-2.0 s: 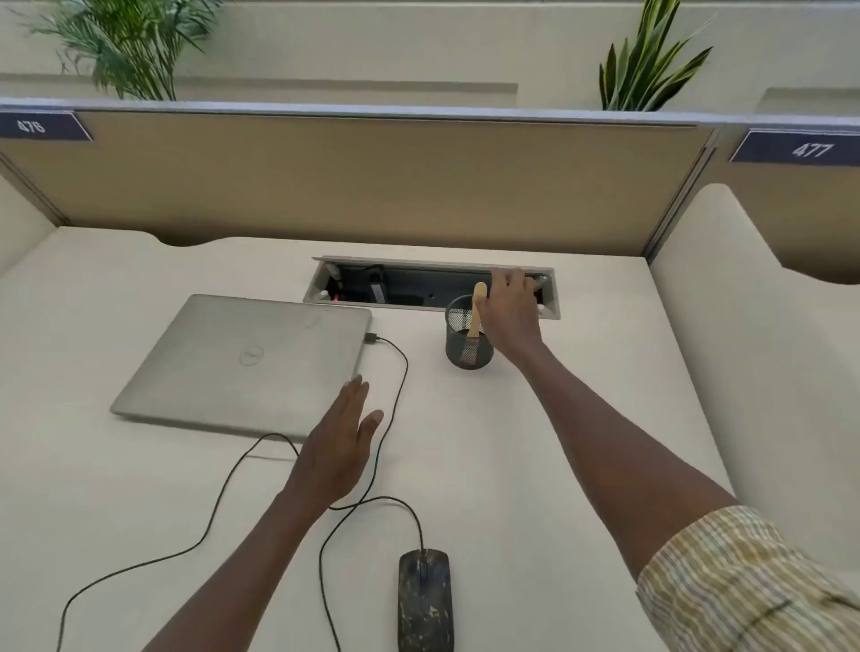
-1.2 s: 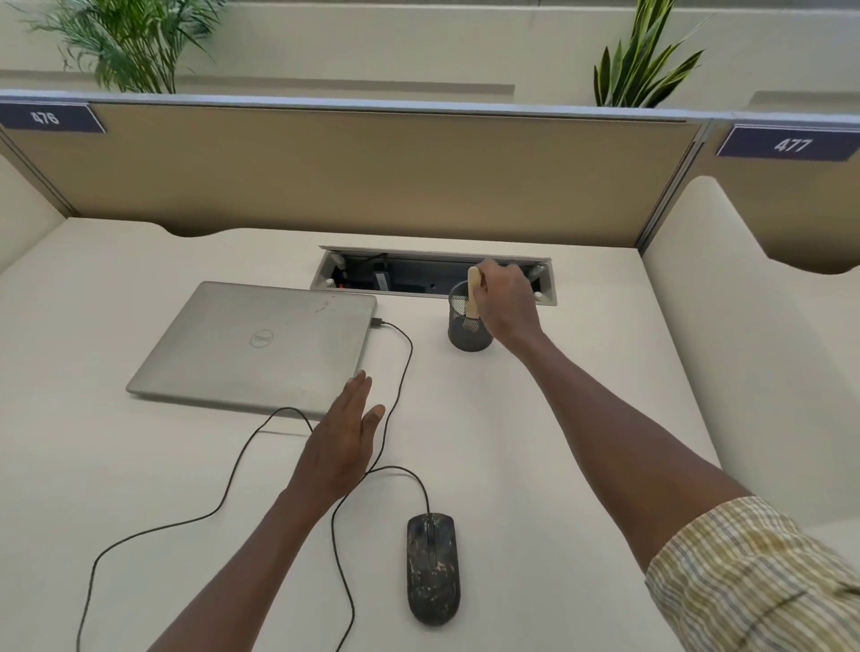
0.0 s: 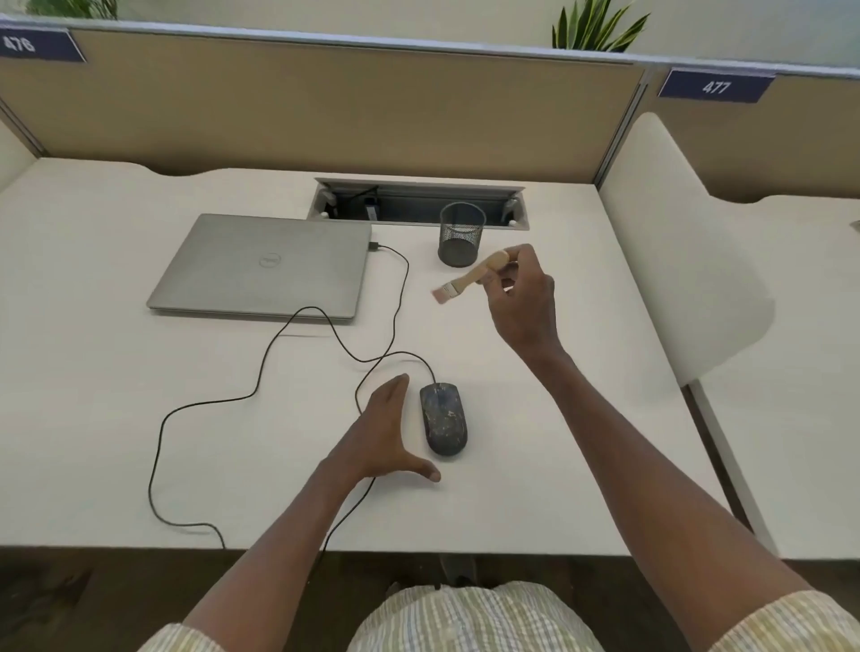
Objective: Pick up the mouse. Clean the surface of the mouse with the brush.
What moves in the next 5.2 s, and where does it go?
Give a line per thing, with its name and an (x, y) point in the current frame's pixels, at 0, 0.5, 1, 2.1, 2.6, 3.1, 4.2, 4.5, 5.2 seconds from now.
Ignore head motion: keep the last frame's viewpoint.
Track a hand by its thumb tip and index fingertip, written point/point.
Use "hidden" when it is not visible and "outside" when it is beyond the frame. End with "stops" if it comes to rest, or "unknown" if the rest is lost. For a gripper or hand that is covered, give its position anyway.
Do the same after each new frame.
small wooden-handled brush: (472, 277) (481, 290) (481, 300) (471, 344) (500, 464) (449, 645) outside outside outside
black wired mouse: (443, 419) (443, 419) (444, 417) (393, 423) (387, 554) outside outside outside outside
left hand: (445, 474)/(401, 374) (457, 463)/(417, 380) (454, 460)/(425, 380) (403, 486)/(372, 387) (409, 651)/(364, 506) outside outside outside outside
right hand: (490, 272)/(497, 265) (500, 285)/(506, 280) (499, 296)/(505, 290) (494, 341)/(504, 336) (535, 453)/(538, 452) (483, 648)/(491, 644) outside outside outside

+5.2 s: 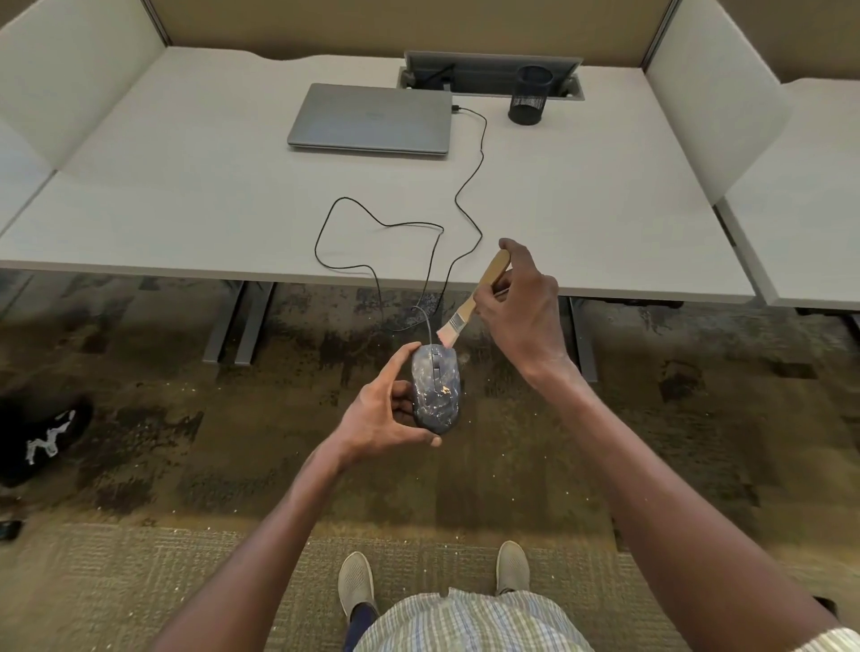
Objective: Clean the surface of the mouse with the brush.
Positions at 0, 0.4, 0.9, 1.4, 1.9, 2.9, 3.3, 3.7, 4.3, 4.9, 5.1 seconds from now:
small wooden-handled brush: (474, 298) (478, 304) (481, 307) (479, 300) (494, 302) (501, 312) (497, 312) (489, 303) (479, 323) (493, 318) (509, 322)
left hand: (440, 446)/(418, 343) (443, 443)/(422, 341) (447, 444)/(426, 341) (449, 448)/(431, 344) (449, 445)/(426, 341) (450, 439)/(421, 335) (449, 441)/(420, 336) (455, 442)/(423, 334) (454, 436)/(422, 332) stops
right hand: (480, 283)/(502, 239) (486, 286)/(506, 239) (489, 289)/(506, 238) (487, 283)/(508, 230) (506, 285)/(528, 233) (513, 293)/(546, 244) (507, 295)/(541, 245) (498, 288)/(534, 238) (486, 307)/(517, 253) (502, 303)/(540, 252) (517, 306)/(554, 257)

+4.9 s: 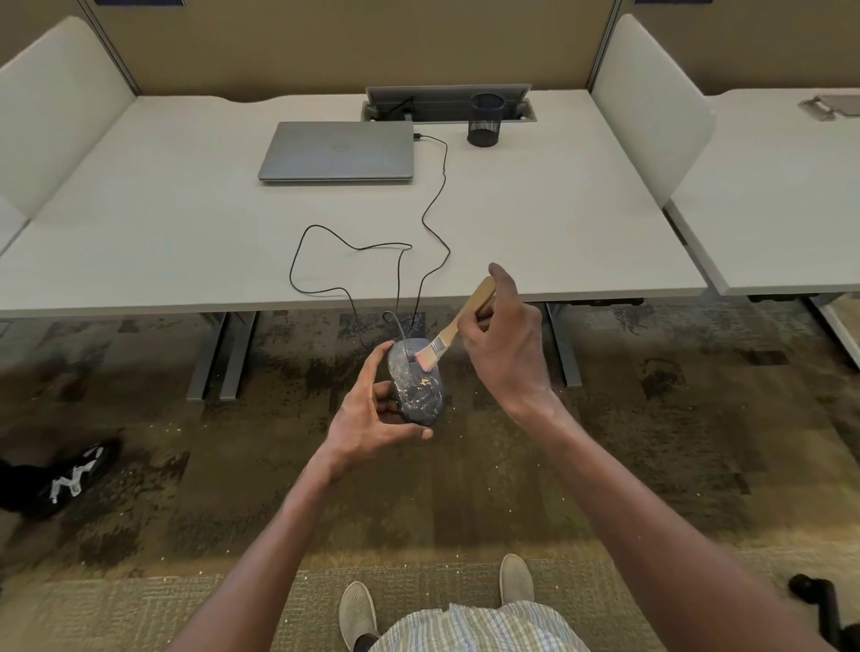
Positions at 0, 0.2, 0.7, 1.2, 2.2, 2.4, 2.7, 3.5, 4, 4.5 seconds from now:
small wooden-handled brush: (457, 324) (472, 327) (473, 331) (453, 331) (452, 344) (464, 342) (461, 327) (455, 348) (456, 344) (467, 339)
black wired mouse: (415, 380) (413, 381) (411, 379) (413, 377) (411, 379) (411, 380) (408, 377) (407, 373) stops
left hand: (430, 436)/(392, 342) (428, 437)/(391, 344) (428, 435)/(387, 342) (431, 432)/(386, 340) (430, 432)/(384, 343) (431, 435)/(385, 345) (426, 432)/(381, 343) (426, 424)/(376, 339) stops
right hand: (464, 309)/(493, 260) (478, 311)/(507, 263) (481, 315)/(509, 270) (457, 319)/(485, 272) (456, 334)/(486, 285) (470, 329)/(502, 282) (467, 317)/(499, 268) (462, 336)/(493, 288) (462, 336)/(493, 287) (474, 328)/(508, 282)

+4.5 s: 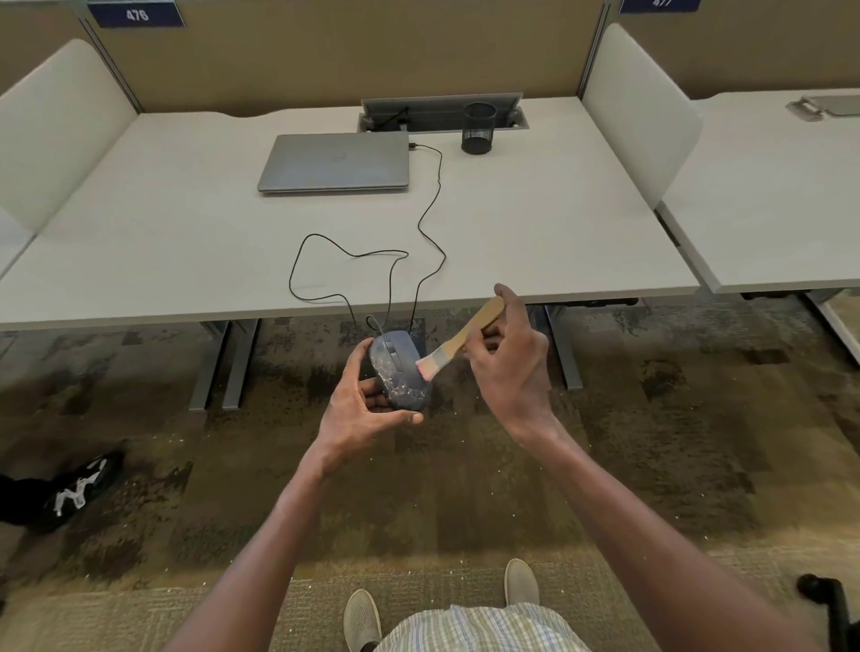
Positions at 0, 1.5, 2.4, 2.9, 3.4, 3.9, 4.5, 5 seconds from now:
small wooden-handled brush: (461, 339) (464, 349) (458, 339) (429, 343) (427, 310) (418, 297) (435, 300) (439, 322)
left hand: (423, 422)/(373, 338) (413, 410)/(355, 335) (417, 416)/(361, 335) (419, 419)/(370, 332) (414, 429)/(383, 336) (416, 427)/(387, 333) (410, 426)/(373, 333) (406, 413)/(359, 327)
right hand: (467, 328)/(500, 283) (474, 343)/(493, 317) (471, 335)/(481, 306) (443, 336)/(430, 306) (439, 304)/(429, 274) (432, 288)/(423, 254) (453, 291)/(447, 269) (471, 313)/(459, 296)

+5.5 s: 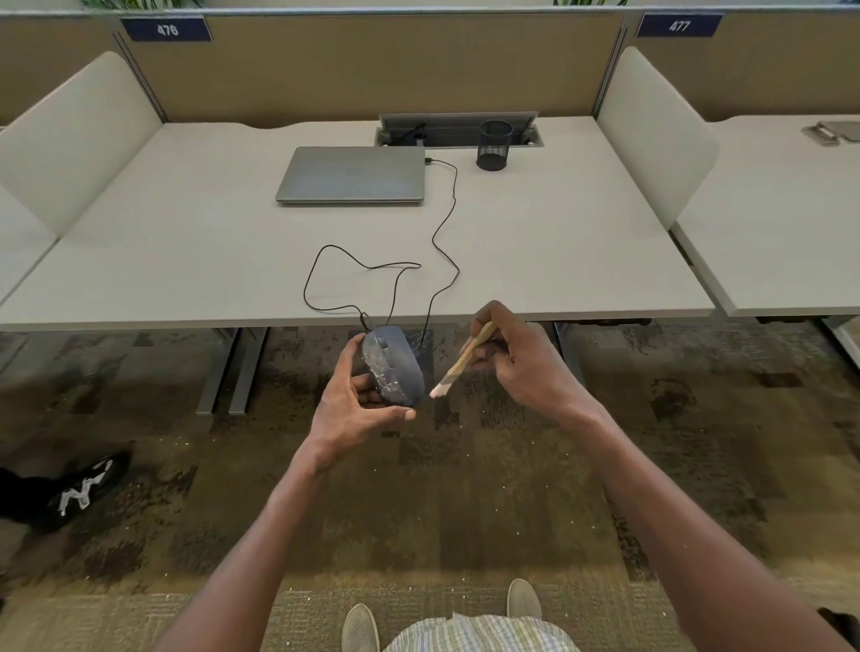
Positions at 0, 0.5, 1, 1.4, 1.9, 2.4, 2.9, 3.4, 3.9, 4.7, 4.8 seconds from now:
small wooden-handled brush: (464, 360) (429, 311) (431, 350) (444, 368) (463, 368) (467, 332) (451, 342) (456, 317) (436, 326) (447, 331) (446, 331)
black wired mouse: (394, 367) (409, 376) (401, 372) (395, 364) (395, 354) (407, 370) (410, 380) (417, 388) (428, 387) stops
left hand: (417, 420)/(364, 334) (426, 429)/(379, 339) (424, 419)/(369, 340) (422, 411)/(364, 334) (417, 403)/(366, 324) (422, 422)/(382, 333) (418, 433)/(387, 338) (421, 446)/(397, 344) (433, 444)/(412, 338) (451, 440)/(419, 353) (459, 436)/(416, 354)
right hand: (494, 346)/(477, 336) (448, 305)/(437, 293) (452, 342)/(438, 332) (469, 366)/(452, 355) (486, 367)/(478, 350) (493, 332)/(491, 312) (469, 334)/(463, 312) (472, 311)/(471, 294) (451, 323)/(455, 309) (452, 330)/(459, 320) (452, 331)/(459, 322)

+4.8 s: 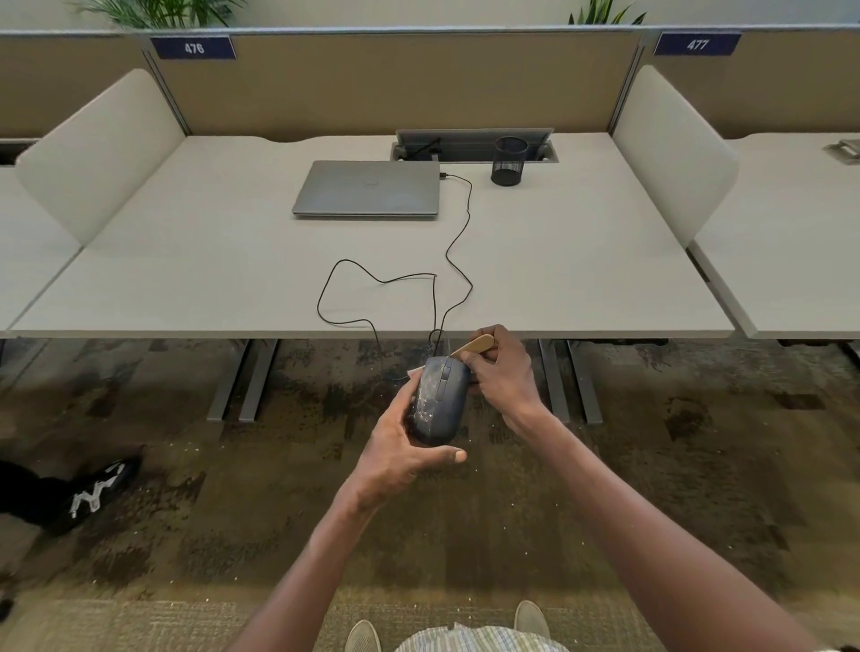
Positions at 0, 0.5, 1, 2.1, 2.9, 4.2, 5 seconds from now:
small wooden-handled brush: (460, 351) (466, 349) (475, 348) (430, 366) (390, 345) (398, 347) (414, 332)
black wired mouse: (439, 401) (436, 388) (431, 378) (438, 391) (433, 391) stops
left hand: (471, 460)/(428, 373) (452, 432)/(411, 383) (432, 424)/(396, 378) (447, 425)/(410, 377) (439, 429)/(416, 394) (429, 424)/(397, 375) (427, 437)/(397, 384)
right hand: (465, 351)/(472, 342) (472, 349)/(478, 340) (479, 350)/(485, 339) (433, 353)/(414, 301) (389, 324)/(370, 283) (399, 329)/(380, 286) (418, 316)/(399, 275)

